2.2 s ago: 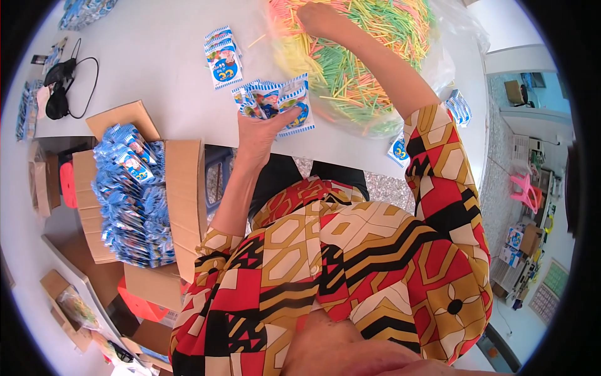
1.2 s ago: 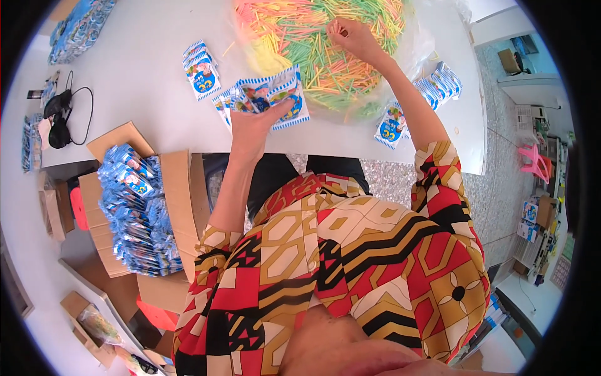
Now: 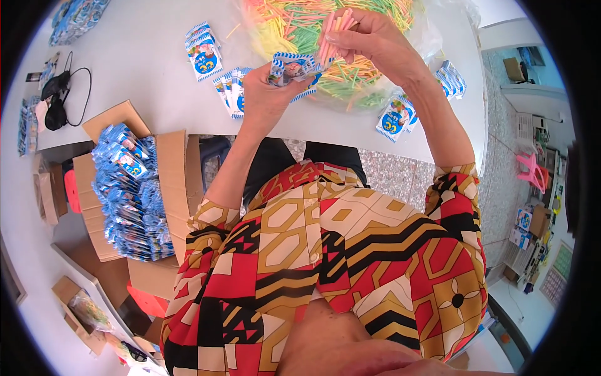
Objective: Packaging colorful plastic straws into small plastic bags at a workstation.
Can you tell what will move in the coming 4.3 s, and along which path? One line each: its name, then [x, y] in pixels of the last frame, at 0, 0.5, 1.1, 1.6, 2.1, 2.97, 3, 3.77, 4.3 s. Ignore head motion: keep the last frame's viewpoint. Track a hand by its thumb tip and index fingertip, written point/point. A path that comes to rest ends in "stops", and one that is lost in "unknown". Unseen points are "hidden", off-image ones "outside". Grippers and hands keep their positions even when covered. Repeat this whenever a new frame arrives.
blue and white plastic packet: [304, 77] [309, 71] [314, 74] [322, 80] [317, 67] [210, 52] [210, 52] [203, 60] [203, 60]
blue and white plastic packet: [289, 69] [294, 72] [286, 65] [302, 68] [284, 58] [210, 113] [208, 113] [246, 81] [262, 72]
blue and white plastic packet: [277, 75] [281, 80] [269, 75] [283, 75] [267, 68] [192, 125] [190, 125] [211, 95] [225, 86]
bunch of pink straws: [333, 37] [339, 36] [346, 36] [346, 40] [322, 37] hidden hidden hidden hidden
left hand: [308, 80]/[303, 71] [306, 82]/[300, 74] [315, 80]/[308, 67] [324, 82]/[318, 69] [319, 73]/[310, 54] [211, 110]/[218, 103] [209, 110]/[215, 103] [241, 81]/[237, 74] [267, 79]/[255, 79]
right hand: [332, 34]/[342, 42] [347, 40]/[351, 47] [338, 41]/[349, 45] [335, 51]/[332, 50] [336, 45]/[318, 30] [213, 34]/[212, 34] [213, 35]/[213, 33] [243, 61]/[250, 60] [276, 60]/[273, 41]

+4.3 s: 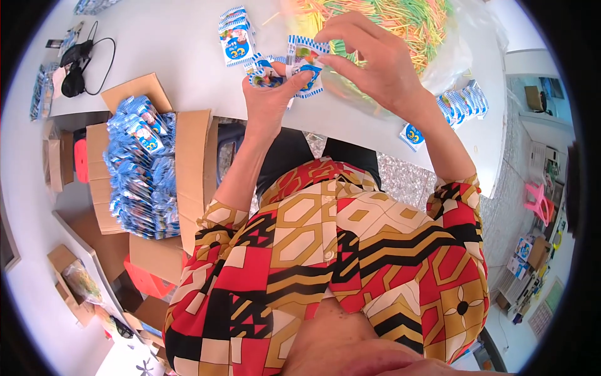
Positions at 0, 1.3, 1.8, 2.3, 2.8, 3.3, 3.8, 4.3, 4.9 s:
blue and white plastic packet: [305, 66] [324, 75] [321, 72] [321, 74] [323, 72] [337, 63] [355, 66] [350, 66] [355, 67]
blue and white plastic packet: [263, 73] [284, 81] [279, 81] [279, 84] [280, 81] [296, 67] [319, 65] stops
bunch of yellow straws: hidden hidden hidden hidden outside [421, 7] [428, 27] [415, 26] [408, 28]
left hand: [306, 73]/[294, 71] [320, 82]/[306, 80] [317, 80]/[305, 78] [318, 82]/[310, 82] [320, 80]/[309, 77] [334, 67]/[326, 68] [350, 72]/[342, 75] stops
right hand: [324, 56]/[323, 38] [365, 3]/outside outside outside [369, 3]/[370, 5] [408, 6]/[415, 20] [415, 29]/[411, 26] [410, 26]/[408, 25] [394, 31]/[393, 30]

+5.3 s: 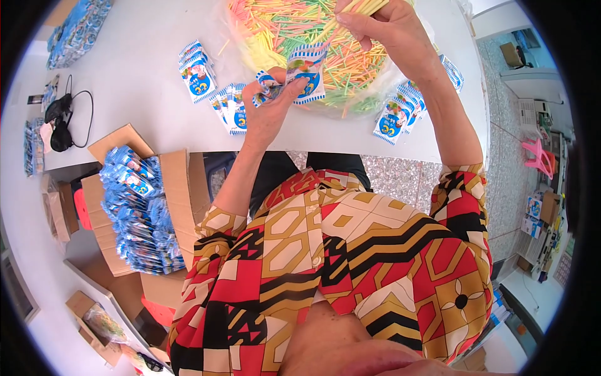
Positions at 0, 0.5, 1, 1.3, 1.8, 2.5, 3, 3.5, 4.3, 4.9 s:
blue and white plastic packet: [307, 74] [311, 75] [315, 75] [319, 73] [313, 76] [299, 61] [263, 78] [296, 88] [217, 63] [193, 79]
blue and white plastic packet: [267, 88] [276, 84] [279, 87] [282, 90] [277, 81] [254, 58] [212, 80] [253, 105] [198, 131] [219, 123]
bunch of yellow straws: [359, 9] [341, 25] [334, 21] [336, 21] [334, 33] hidden hidden hidden hidden hidden
left hand: [302, 83]/[297, 82] [306, 79]/[304, 81] [308, 80]/[306, 83] [310, 84]/[304, 83] [306, 79]/[306, 76] [285, 53]/[277, 43] [241, 69]/[234, 58] [286, 94]/[289, 87] [207, 111]/[211, 104] [223, 109]/[236, 109]
right hand: [344, 19]/[340, 18] [332, 33]/[333, 32] [325, 37]/[332, 38] [327, 39]/[336, 43] [324, 46]/[322, 42] [337, 25]/[324, 1] [356, 62]/[351, 56] [318, 88]/[309, 74] [221, 52]/[232, 56] [206, 86]/[204, 79]

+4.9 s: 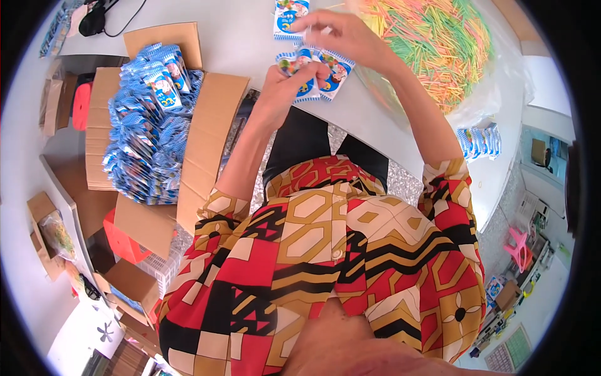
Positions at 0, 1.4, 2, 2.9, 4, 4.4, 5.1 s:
blue and white plastic packet: [300, 76] [355, 106] [373, 112] [390, 65] [392, 78] [392, 79] [391, 74]
bunch of yellow-orange straws: hidden hidden hidden hidden hidden [483, 14] [454, 63]
left hand: [315, 66]/[323, 74] [354, 107]/[339, 109] [371, 111]/[367, 106] [389, 71]/[388, 65] [393, 84]/[398, 71] [394, 86]/[398, 73] [391, 80]/[392, 67]
right hand: [310, 36]/[308, 28] [377, 121]/[377, 112] [395, 119]/[396, 113] [430, 41]/[428, 36] [474, 12]/[474, 8] [480, 18]/[481, 23] [443, 62]/[442, 57]

